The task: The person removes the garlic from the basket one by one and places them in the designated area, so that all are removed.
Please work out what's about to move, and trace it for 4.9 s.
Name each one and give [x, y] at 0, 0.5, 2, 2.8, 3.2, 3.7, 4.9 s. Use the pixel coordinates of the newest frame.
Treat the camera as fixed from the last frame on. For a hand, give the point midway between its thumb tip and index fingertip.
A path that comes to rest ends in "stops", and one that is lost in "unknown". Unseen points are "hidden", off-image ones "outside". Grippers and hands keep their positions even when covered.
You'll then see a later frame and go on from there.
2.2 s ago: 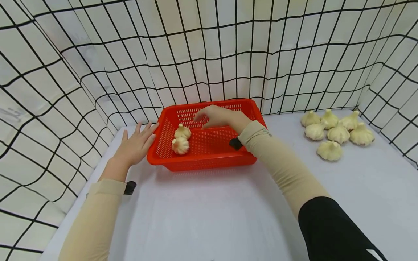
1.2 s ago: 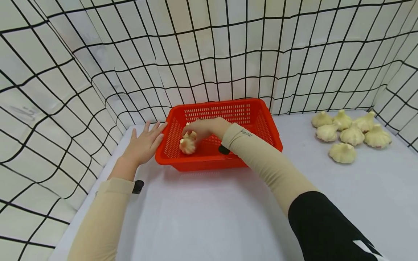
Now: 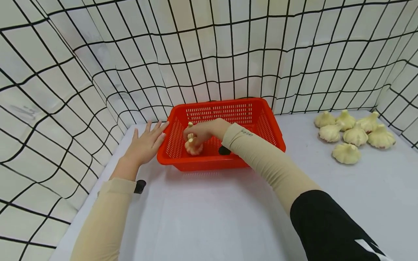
white garlic bulb: [193, 146] [194, 143] [218, 122] [254, 120] [277, 121] [309, 119] [375, 132]
right hand: [183, 146] [183, 145] [207, 123] [246, 118] [267, 120] [299, 116] [363, 122]

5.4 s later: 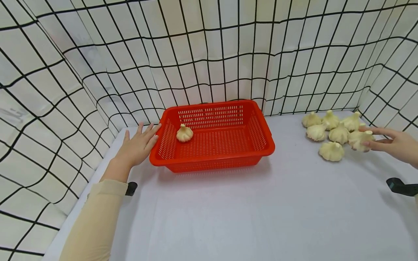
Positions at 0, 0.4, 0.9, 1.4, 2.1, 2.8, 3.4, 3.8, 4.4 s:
white garlic bulb: [361, 141] [359, 147] [354, 151] stops
right hand: [349, 134] [347, 143] [348, 146] [347, 146] [348, 143] [347, 125] [319, 111] [286, 106] [253, 103]

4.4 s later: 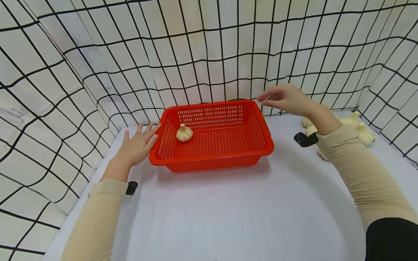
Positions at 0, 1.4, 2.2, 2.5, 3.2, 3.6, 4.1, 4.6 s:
white garlic bulb: [184, 133] [184, 133] [184, 133] [184, 133] [186, 137] [191, 140] [194, 135] [201, 127]
right hand: [253, 103] [195, 119] [183, 128] [180, 129] [179, 135] [181, 142] [184, 137] [190, 130]

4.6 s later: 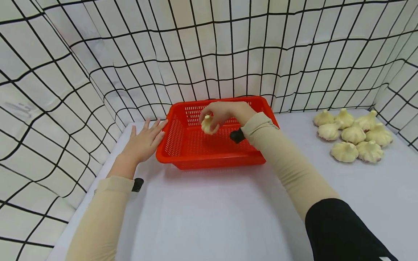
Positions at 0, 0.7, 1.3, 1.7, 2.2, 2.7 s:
white garlic bulb: [209, 125] [223, 119] [244, 116] [260, 117] [285, 120] [318, 118]
right hand: [198, 128] [211, 122] [230, 117] [248, 118] [273, 119] [304, 115]

